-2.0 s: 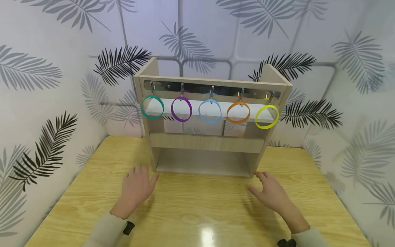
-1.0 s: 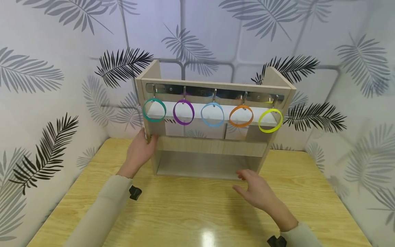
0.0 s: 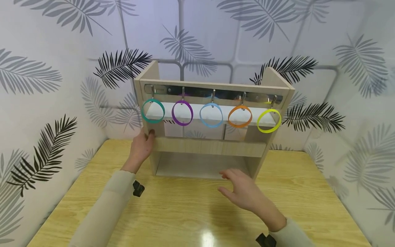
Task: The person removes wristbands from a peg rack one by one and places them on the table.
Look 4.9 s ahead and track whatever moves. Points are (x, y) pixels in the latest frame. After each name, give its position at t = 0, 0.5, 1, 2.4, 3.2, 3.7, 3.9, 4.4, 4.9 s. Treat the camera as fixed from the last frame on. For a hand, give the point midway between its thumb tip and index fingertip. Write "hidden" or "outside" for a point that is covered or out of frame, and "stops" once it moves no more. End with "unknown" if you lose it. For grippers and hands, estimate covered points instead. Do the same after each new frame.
right hand: (218, 177) (208, 176) (199, 175) (180, 163) (171, 150) (169, 144) (168, 140) (163, 131) (163, 125)

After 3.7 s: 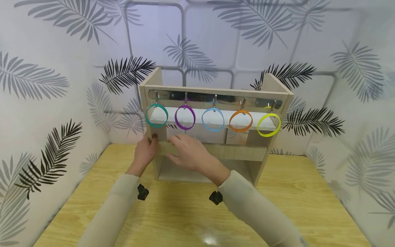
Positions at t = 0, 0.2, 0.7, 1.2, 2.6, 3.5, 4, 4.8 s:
teal green wristband: (157, 116) (157, 116) (157, 116) (157, 116) (156, 117) (155, 118) (151, 120) (162, 146)
right hand: (172, 147) (170, 143) (166, 134) (166, 129) (166, 122) (166, 114) (165, 113) (177, 138)

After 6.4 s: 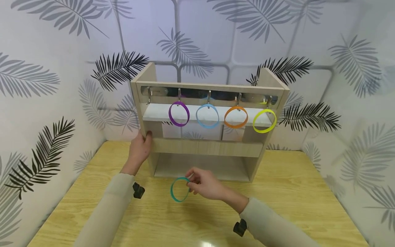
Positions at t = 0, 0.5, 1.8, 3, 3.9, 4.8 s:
teal green wristband: (180, 189) (182, 191) (180, 194) (181, 197) stops
right hand: (188, 177) (190, 179) (188, 182) (189, 185) (187, 185) (189, 188)

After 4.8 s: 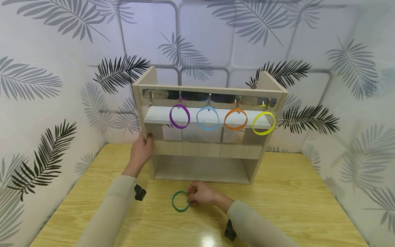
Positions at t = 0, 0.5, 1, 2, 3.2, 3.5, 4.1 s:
right hand: (190, 190) (192, 183) (193, 177) (189, 177) (189, 144) (189, 134) (189, 113)

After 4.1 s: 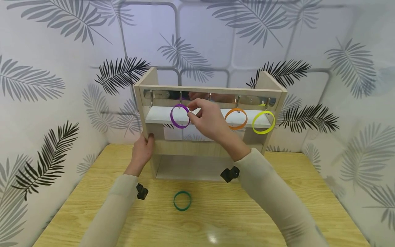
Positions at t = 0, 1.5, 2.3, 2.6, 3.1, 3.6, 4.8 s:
purple wristband: (180, 116) (179, 118) (200, 150) (208, 161) (215, 176) (217, 194) (213, 205)
right hand: (190, 113) (187, 113) (206, 141) (213, 152) (219, 166) (220, 180) (216, 191)

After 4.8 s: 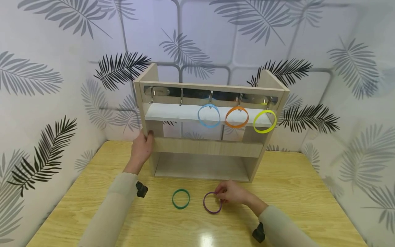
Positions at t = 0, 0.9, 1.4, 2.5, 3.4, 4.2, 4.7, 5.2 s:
right hand: (215, 189) (217, 186) (221, 173) (226, 135) (218, 117) stops

